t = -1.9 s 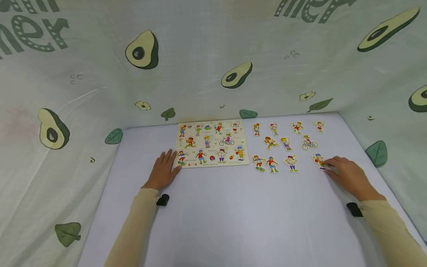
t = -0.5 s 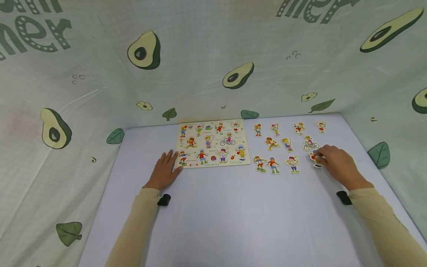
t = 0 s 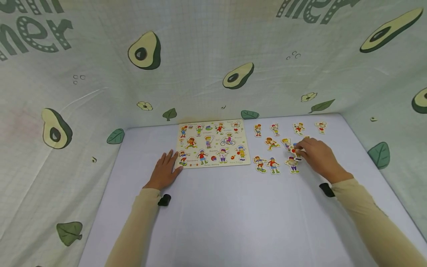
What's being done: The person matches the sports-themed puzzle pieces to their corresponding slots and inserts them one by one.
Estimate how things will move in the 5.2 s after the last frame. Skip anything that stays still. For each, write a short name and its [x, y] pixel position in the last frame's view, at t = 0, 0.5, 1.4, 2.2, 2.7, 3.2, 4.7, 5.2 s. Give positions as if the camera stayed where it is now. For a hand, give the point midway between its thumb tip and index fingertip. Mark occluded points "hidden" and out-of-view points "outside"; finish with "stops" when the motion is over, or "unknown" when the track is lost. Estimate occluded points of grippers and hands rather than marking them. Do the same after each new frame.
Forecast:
child with orange ball puzzle piece: [296, 151] [275, 151] [251, 155] [242, 153] stops
right hand: [301, 152] [279, 153] [251, 154] [243, 152] [242, 153] [253, 153] [296, 166] [294, 163]

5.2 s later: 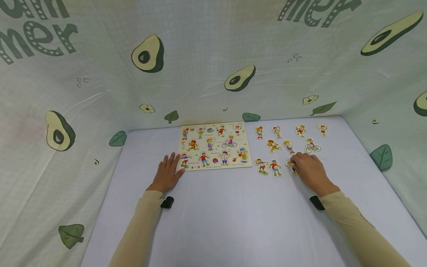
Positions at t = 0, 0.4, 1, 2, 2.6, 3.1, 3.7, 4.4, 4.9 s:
child in purple cap puzzle piece: [292, 166] [285, 162] [269, 158] [240, 157] [229, 157] [225, 158] stops
right hand: [296, 165] [287, 160] [270, 157] [241, 158] [230, 158] [225, 157] [224, 158] [238, 159] [263, 165]

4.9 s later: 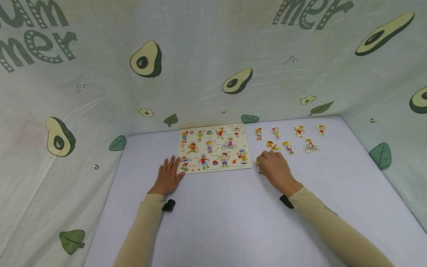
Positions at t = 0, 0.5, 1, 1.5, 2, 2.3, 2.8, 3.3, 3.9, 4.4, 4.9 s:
red-shirted roller skater puzzle piece: [275, 168] [275, 168] [275, 168] [274, 169] [273, 168] [269, 165] [255, 162] [235, 159] [215, 160] [205, 161] [203, 161]
right hand: [262, 166] [276, 169] [277, 170] [278, 170] [276, 169] [272, 166] [257, 162] [236, 160] [215, 161] [206, 162] [203, 161]

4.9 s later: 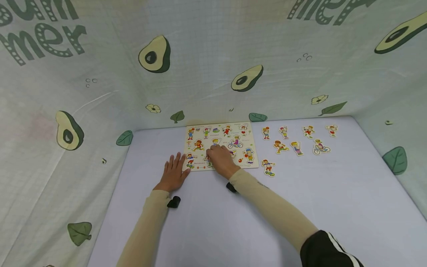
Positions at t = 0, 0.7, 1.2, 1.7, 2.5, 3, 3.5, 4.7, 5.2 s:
skateboarder puzzle piece: [268, 168] [268, 168] [268, 168] [268, 168] [268, 168] [268, 168] [268, 167] [237, 162] [212, 162]
right hand: [209, 160] [208, 161] [219, 161] [245, 165] [269, 170] [270, 169] [271, 168] [237, 162] [212, 161]

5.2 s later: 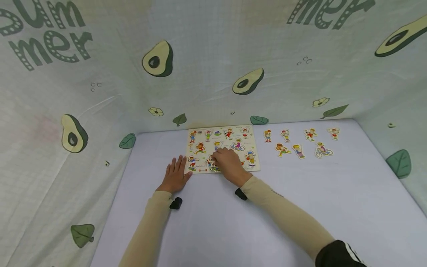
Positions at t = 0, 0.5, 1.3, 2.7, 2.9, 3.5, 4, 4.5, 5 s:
skateboarder puzzle piece: [214, 164] [200, 162] [192, 163] stops
right hand: [214, 163] [198, 163] [192, 162] [233, 156] [246, 155] [272, 153] [285, 151] stops

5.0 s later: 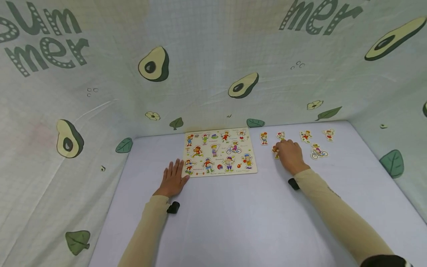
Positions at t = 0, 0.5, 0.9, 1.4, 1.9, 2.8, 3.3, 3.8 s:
running child puzzle piece: [278, 151] [277, 151] [272, 151] [253, 151] [230, 150] [200, 151] stops
right hand: [281, 151] [281, 152] [276, 150] [256, 149] [231, 150] [202, 150] [198, 150] [196, 150]

